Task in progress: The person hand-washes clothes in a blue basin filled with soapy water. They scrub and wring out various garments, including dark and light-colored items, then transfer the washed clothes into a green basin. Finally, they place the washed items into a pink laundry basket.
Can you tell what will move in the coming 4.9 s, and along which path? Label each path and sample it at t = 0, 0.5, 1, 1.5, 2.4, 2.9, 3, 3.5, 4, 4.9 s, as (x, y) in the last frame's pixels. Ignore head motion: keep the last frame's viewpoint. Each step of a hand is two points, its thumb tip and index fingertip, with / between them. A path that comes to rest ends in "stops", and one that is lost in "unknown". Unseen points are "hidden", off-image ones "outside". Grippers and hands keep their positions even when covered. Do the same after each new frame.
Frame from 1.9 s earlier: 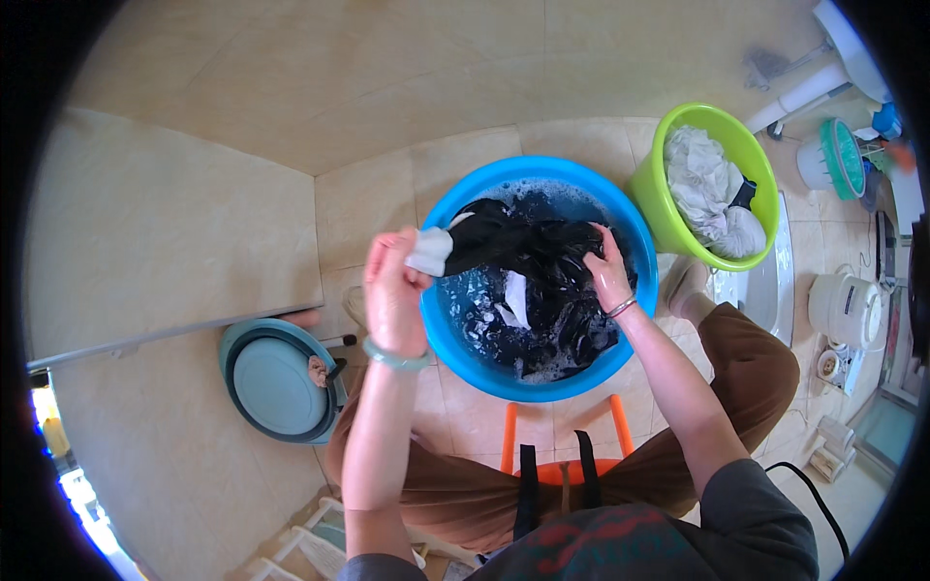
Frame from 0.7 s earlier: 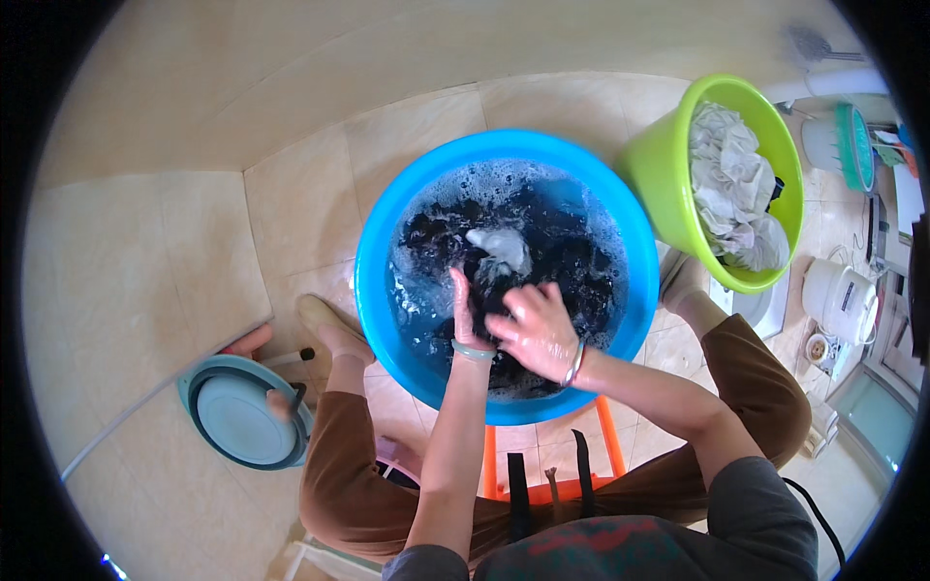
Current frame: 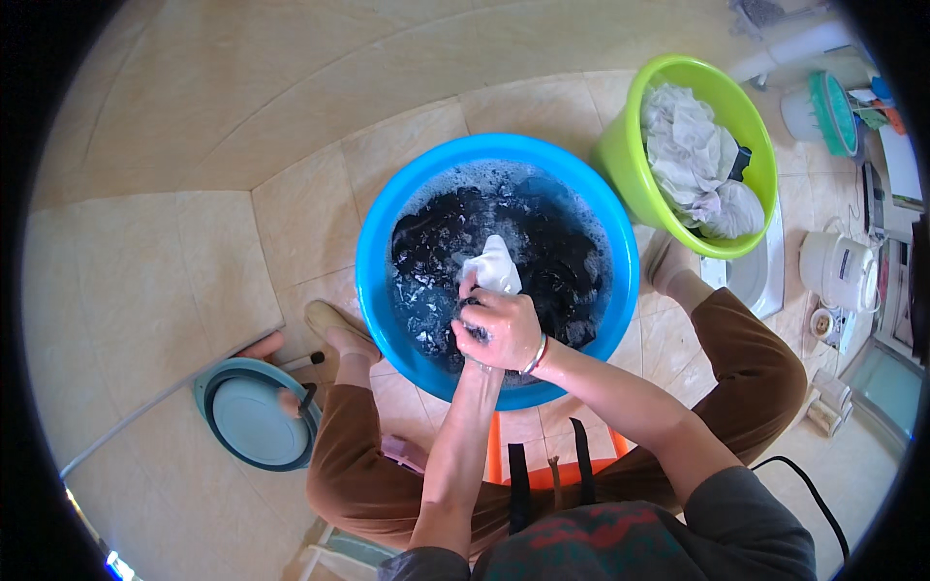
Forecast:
black garment with white trim: (490, 290) (505, 269) (504, 280) (483, 316) (487, 282) (490, 286) (487, 289) (473, 325) (482, 316) (490, 283)
left hand: (466, 290)/(482, 277) (478, 284)/(448, 273) (484, 274)/(476, 258) (448, 291)/(481, 273) (478, 304)/(441, 280) (470, 283)/(463, 274) (448, 286)/(466, 271) (440, 331)/(471, 314) (453, 321)/(467, 297) (478, 283)/(461, 263)
right hand: (458, 325)/(474, 324) (532, 239)/(538, 228) (517, 265)/(509, 251) (464, 402)/(465, 381) (513, 292)/(513, 256) (518, 286)/(501, 256) (501, 302)/(488, 265) (465, 389)/(438, 376) (460, 327)/(473, 314) (507, 270)/(504, 244)

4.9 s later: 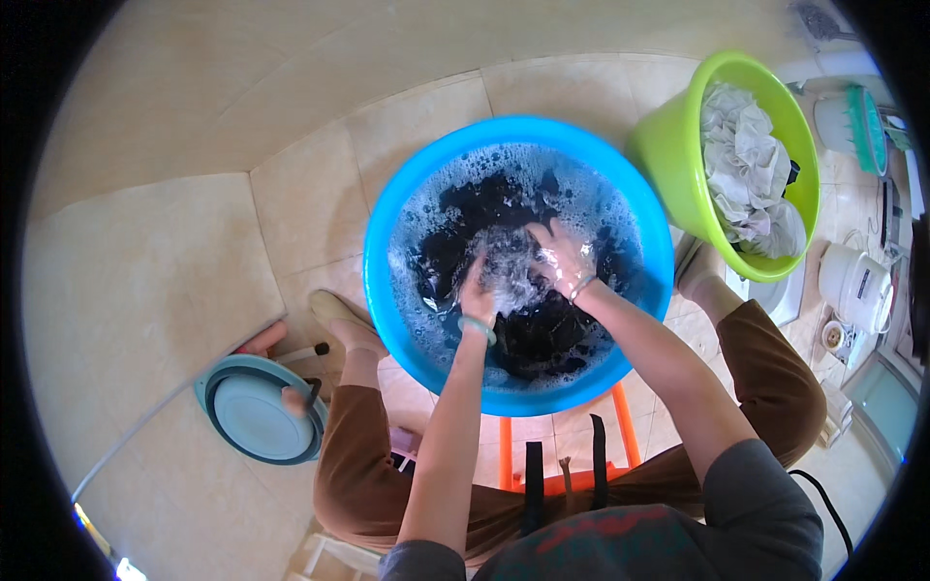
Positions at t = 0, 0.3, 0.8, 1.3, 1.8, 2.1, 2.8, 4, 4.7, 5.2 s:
black garment with white trim: (516, 273) (505, 336) (517, 326) (542, 297) (574, 320) (556, 268) (543, 261) (542, 297) (519, 265) (518, 309)
left hand: (503, 272)/(485, 248) (473, 307)/(492, 283) (473, 318)/(495, 297) (509, 311)/(493, 290) (554, 341)/(477, 262) (523, 304)/(481, 254) (517, 277)/(496, 258) (501, 289)/(499, 284) (504, 266)/(493, 245) (497, 286)/(514, 273)
right hand: (536, 261)/(535, 232) (513, 419)/(493, 417) (478, 399)/(500, 385) (567, 261)/(581, 254) (595, 289)/(591, 259) (593, 256)/(593, 211) (547, 257)/(556, 238) (558, 252)/(566, 251) (537, 269)/(537, 242) (487, 394)/(493, 385)

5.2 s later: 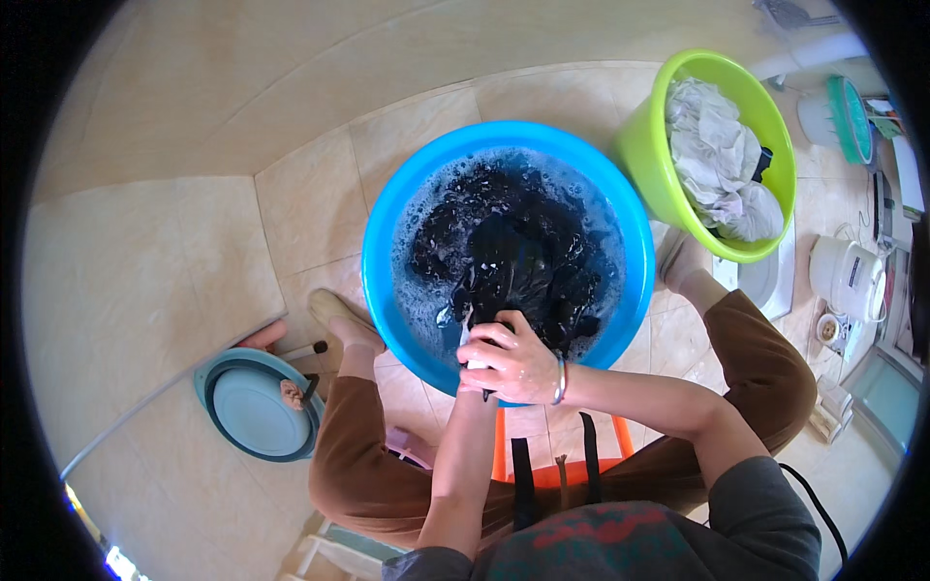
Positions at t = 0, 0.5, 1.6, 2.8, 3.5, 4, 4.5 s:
black garment with white trim: (497, 305) (525, 314) (508, 338) (532, 338) (567, 463) (516, 283) (510, 318)
left hand: (478, 286)/(493, 274) (485, 284)/(496, 289) (462, 393)/(451, 349) (436, 323)/(445, 287) (559, 415)/(529, 352) (494, 307)/(516, 287) (524, 419)/(539, 374)
right hand: (471, 384)/(475, 374) (516, 275)/(532, 285) (560, 288)/(573, 258) (608, 270)/(609, 265) (673, 480)/(625, 477) (592, 273)/(571, 238) (520, 324)/(549, 224)

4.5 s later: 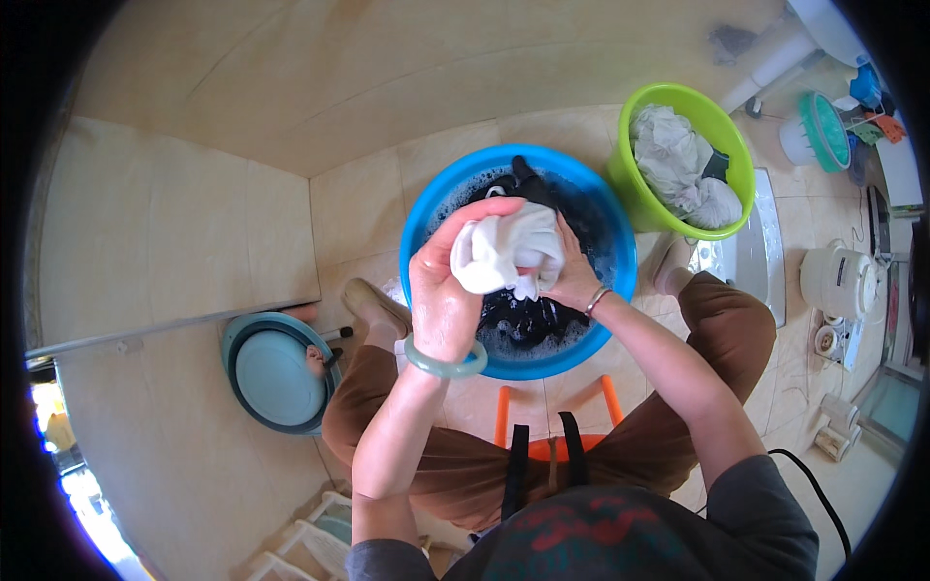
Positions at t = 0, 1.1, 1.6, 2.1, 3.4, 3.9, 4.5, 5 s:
black garment with white trim: (511, 250) (490, 270) (520, 291) (541, 295) (544, 301) (549, 303) (533, 286) (515, 267)
left hand: (510, 248)/(516, 203) (467, 246)/(508, 235) (510, 247)/(543, 254) (506, 243)/(539, 231) (568, 280)/(558, 259) (573, 295)/(542, 274) (527, 251)/(547, 249) (480, 240)/(524, 230)
right hand: (523, 293)/(547, 210) (522, 339)/(509, 309) (549, 214)/(528, 214) (532, 217)/(538, 196) (501, 218)/(487, 214) (495, 226)/(507, 249) (494, 234)/(480, 193) (525, 318)/(500, 293)

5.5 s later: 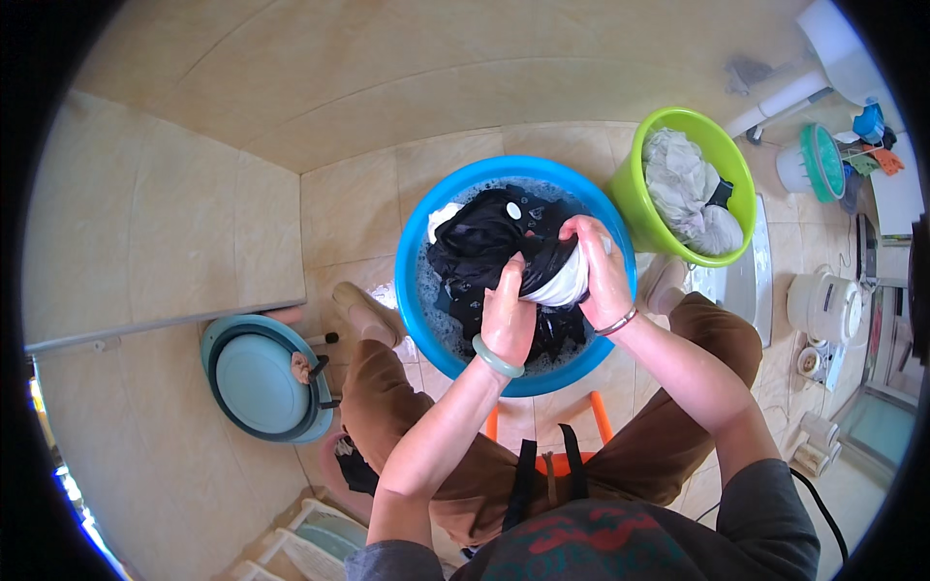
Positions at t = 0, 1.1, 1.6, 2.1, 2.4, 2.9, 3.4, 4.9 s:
black garment with white trim: (516, 256) (612, 323) (594, 332) (514, 282) (528, 254) (703, 201) (690, 169) (684, 168)
plain black garment: (494, 298) (494, 298) (494, 298) (494, 298) (494, 298) (494, 298) (494, 298) (521, 256)
left hand: (513, 257)/(531, 240) (597, 367)/(596, 317) (590, 361)/(588, 324) (461, 253)/(491, 239) (483, 246)/(515, 239) (642, 145)/(663, 161) (692, 203)/(661, 183) (479, 272)/(516, 273)
right hand: (584, 221)/(570, 225) (559, 298)/(530, 284) (525, 287)/(515, 297) (558, 259)/(535, 242) (544, 291)/(545, 225) (733, 191)/(700, 180) (701, 157)/(700, 164) (506, 325)/(503, 316)

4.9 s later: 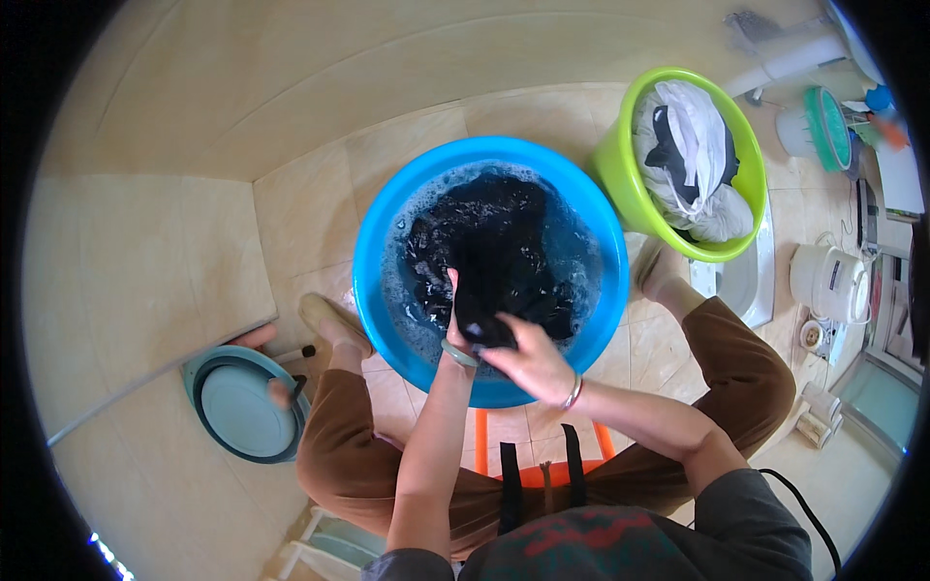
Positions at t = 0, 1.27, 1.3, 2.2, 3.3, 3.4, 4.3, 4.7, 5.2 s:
plain black garment: (491, 276) (494, 284) (494, 283) (501, 268) (497, 294) (489, 280) (502, 317) (497, 331) (547, 416)
left hand: (451, 278)/(494, 272) (479, 280)/(452, 261) (474, 276)/(452, 261) (459, 289)/(475, 278) (441, 271)/(477, 270) (436, 265)/(471, 259) (458, 284)/(464, 278) (426, 276)/(429, 271) (464, 327)/(463, 293)
right hand: (483, 351)/(479, 337) (509, 272)/(513, 237) (508, 271)/(513, 240) (446, 311)/(462, 308) (471, 287)/(488, 272) (462, 325)/(477, 305) (485, 252)/(499, 263) (544, 255)/(550, 260) (538, 301)/(517, 310)

